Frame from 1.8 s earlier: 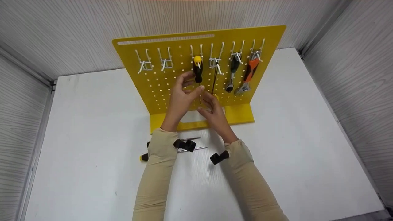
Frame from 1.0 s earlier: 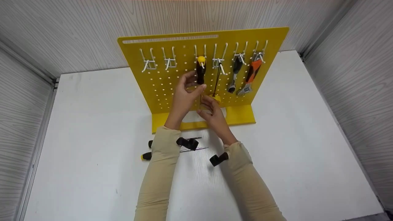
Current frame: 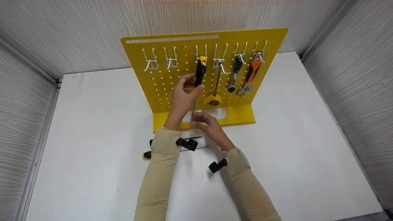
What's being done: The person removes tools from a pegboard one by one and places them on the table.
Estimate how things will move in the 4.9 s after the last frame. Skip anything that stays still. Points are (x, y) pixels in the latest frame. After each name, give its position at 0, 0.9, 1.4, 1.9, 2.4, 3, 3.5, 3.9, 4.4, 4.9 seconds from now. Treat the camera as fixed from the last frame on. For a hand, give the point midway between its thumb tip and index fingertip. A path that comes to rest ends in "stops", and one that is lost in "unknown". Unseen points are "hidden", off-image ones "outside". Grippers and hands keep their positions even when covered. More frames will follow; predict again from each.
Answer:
long screwdriver with black and yellow handle: (198, 84) (202, 83) (203, 85) (205, 87) (206, 89) (207, 92) (203, 95) (190, 102) (179, 112) (168, 126)
left hand: (198, 77) (201, 73) (202, 74) (203, 76) (205, 77) (204, 78) (197, 83) (179, 90) (163, 102) (151, 119)
right hand: (190, 117) (196, 130) (199, 133) (201, 136) (203, 137) (207, 136) (209, 136) (209, 136) (207, 137) (207, 140)

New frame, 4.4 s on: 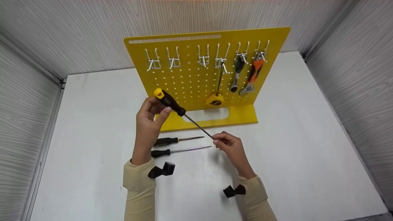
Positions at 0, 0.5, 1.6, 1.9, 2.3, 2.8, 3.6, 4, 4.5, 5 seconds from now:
long screwdriver with black and yellow handle: (181, 112) (173, 126) (162, 149) (161, 153) (162, 156) (166, 159) (168, 159) stops
left hand: (166, 101) (154, 119) (143, 147) (143, 152) (143, 157) (146, 162) stops
right hand: (210, 136) (209, 140) (205, 146) (204, 148) (204, 149) (205, 152) stops

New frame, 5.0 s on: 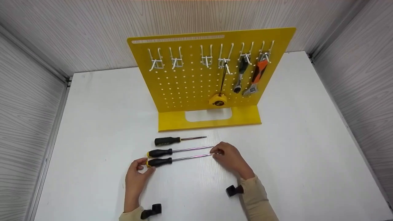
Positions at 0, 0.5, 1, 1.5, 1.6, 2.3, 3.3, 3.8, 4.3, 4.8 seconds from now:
left hand: (149, 160) (145, 160) (142, 155) (146, 141) (148, 137) (161, 120) (202, 89) (213, 81) (222, 78) (224, 78)
right hand: (210, 152) (213, 148) (221, 136) (228, 128) (228, 127) (228, 120) (224, 106) (220, 102) (219, 100) (217, 102)

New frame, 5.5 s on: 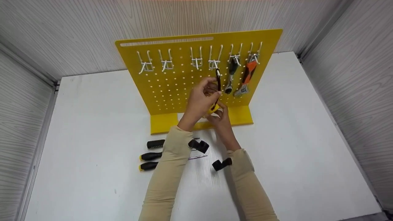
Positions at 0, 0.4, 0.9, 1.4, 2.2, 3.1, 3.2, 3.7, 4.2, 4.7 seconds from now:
yellow tape measure with black strap: (214, 108) (215, 109) (220, 110) (225, 110) (236, 112) (248, 113) (249, 114) (252, 117) (251, 122) (251, 126)
left hand: (218, 84) (219, 85) (221, 87) (218, 90) (208, 99) (207, 113) (207, 115) (208, 120) (210, 124) (211, 128)
right hand: (208, 104) (211, 105) (217, 105) (223, 104) (231, 107) (244, 108) (245, 108) (246, 112) (246, 118) (247, 122)

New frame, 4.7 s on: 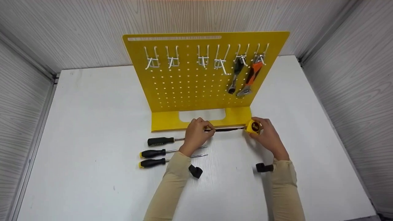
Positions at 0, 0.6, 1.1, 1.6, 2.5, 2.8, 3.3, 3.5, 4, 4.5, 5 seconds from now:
yellow tape measure with black strap: (254, 127) (251, 130) (251, 131) (251, 132) (258, 134) stops
left hand: (212, 127) (211, 132) (211, 133) (211, 131) (212, 120) (215, 111) (219, 99) (220, 94) (228, 82) (231, 80) (232, 79)
right hand: (248, 123) (247, 127) (247, 128) (247, 128) (244, 117) (240, 110) (235, 102) (233, 99) (232, 94) (230, 91) (228, 90)

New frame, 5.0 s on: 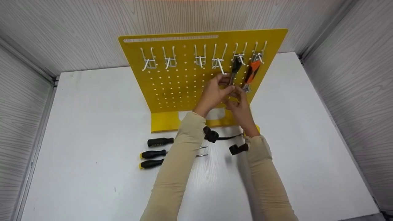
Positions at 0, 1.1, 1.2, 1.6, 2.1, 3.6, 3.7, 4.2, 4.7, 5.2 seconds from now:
ratchet wrench with dark green handle: (233, 75) (234, 79) (234, 79) (235, 81) (236, 83) (237, 96) (237, 96) (236, 105) (232, 112) (233, 119)
left hand: (230, 78) (231, 83) (231, 83) (232, 85) (233, 86) (233, 90) (233, 90) (228, 97) (221, 100) (217, 112)
right hand: (227, 89) (227, 96) (227, 97) (227, 97) (228, 99) (232, 110) (233, 111) (237, 116) (239, 121) (246, 120)

